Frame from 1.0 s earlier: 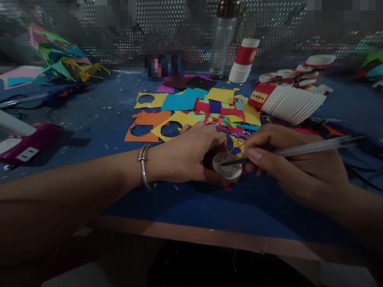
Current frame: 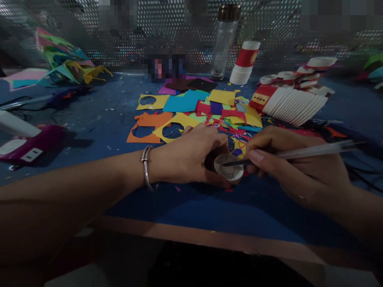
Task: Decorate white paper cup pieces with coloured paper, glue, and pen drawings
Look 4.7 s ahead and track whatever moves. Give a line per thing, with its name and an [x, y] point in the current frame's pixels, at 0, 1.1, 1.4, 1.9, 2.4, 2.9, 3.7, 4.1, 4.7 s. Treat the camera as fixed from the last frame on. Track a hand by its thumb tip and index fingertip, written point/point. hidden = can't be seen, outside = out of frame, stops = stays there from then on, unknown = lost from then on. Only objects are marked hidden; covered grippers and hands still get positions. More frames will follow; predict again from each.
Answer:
clear pen with black tip and cap: [293, 154] [293, 154] [306, 157] [304, 155] [293, 154] [305, 159] [294, 154] [304, 159] [299, 154]
right hand: [246, 151]/[251, 168] [246, 153]/[249, 166] [252, 156]/[256, 170] [253, 153]/[257, 169] [247, 151]/[247, 164] [256, 156]/[258, 171] [248, 152]/[248, 164] [258, 155]/[260, 172] [251, 150]/[252, 163]

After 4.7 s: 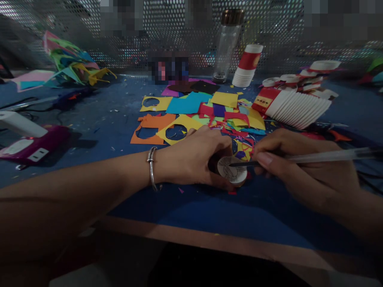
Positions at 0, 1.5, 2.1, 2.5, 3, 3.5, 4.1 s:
clear pen with black tip and cap: [305, 158] [304, 157] [315, 162] [308, 156] [315, 162] [312, 158] [317, 161]
right hand: [256, 153]/[256, 166] [256, 151]/[262, 167] [263, 157]/[271, 174] [258, 151]/[263, 167] [265, 158]/[270, 174] [259, 152]/[266, 167] [265, 157]/[272, 172]

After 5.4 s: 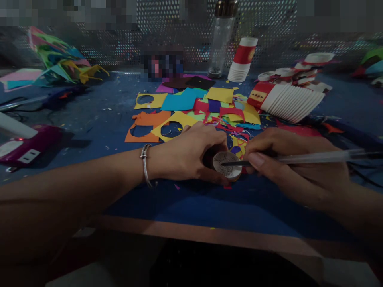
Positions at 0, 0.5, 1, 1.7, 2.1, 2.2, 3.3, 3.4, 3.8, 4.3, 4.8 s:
clear pen with black tip and cap: [299, 159] [296, 154] [300, 151] [299, 159] [301, 152] [302, 151] [302, 157] [301, 158] [300, 157] [303, 153] [304, 151]
right hand: [247, 156]/[249, 168] [248, 151]/[250, 163] [254, 146]/[255, 160] [248, 156]/[247, 169] [249, 150]/[251, 162] [251, 148]/[253, 161] [250, 156]/[247, 166] [249, 156]/[246, 167] [248, 156]/[247, 168] [256, 150]/[256, 163] [257, 148]/[257, 162]

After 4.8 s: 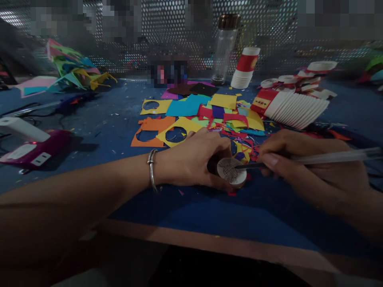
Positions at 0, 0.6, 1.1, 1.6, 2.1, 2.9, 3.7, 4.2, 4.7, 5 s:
clear pen with black tip and cap: [311, 159] [310, 167] [307, 167] [311, 161] [306, 168] [311, 161] [310, 167] [313, 163] [311, 168] [311, 167]
right hand: [263, 155]/[263, 169] [260, 159]/[259, 173] [254, 162]/[255, 175] [264, 156]/[266, 170] [258, 161]/[260, 176] [263, 157]/[265, 172] [261, 160]/[262, 175] [263, 158]/[266, 175] stops

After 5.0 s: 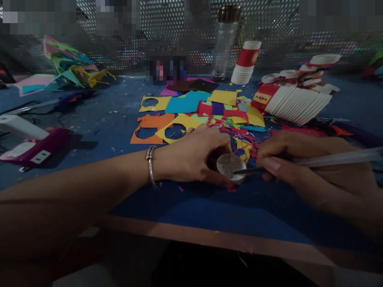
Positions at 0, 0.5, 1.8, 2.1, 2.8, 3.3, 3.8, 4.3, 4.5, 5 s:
clear pen with black tip and cap: [311, 162] [311, 161] [311, 150] [309, 150] [300, 152] [298, 156] [288, 155] [292, 146] [285, 148] [292, 157]
right hand: [263, 157]/[266, 173] [266, 155]/[267, 170] [261, 147]/[262, 161] [257, 147]/[259, 160] [253, 149]/[257, 163] [252, 152]/[253, 163] [246, 153]/[247, 162] [245, 150]/[259, 168] [243, 152]/[252, 164] [246, 154]/[250, 164]

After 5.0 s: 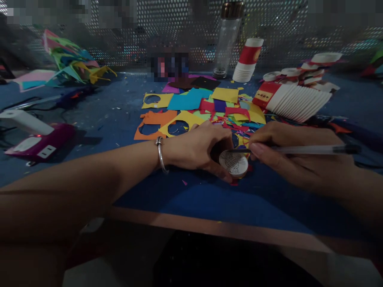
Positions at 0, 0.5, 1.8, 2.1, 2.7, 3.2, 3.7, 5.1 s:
clear pen with black tip and cap: [293, 150] [295, 140] [293, 132] [285, 128] [282, 127] [291, 131] [274, 132] [294, 136]
right hand: [249, 148]/[252, 158] [249, 147]/[274, 159] [258, 139]/[269, 155] [250, 140]/[265, 160] [246, 133]/[250, 146] [254, 144]/[266, 161] [237, 137]/[242, 151] [248, 138]/[254, 156]

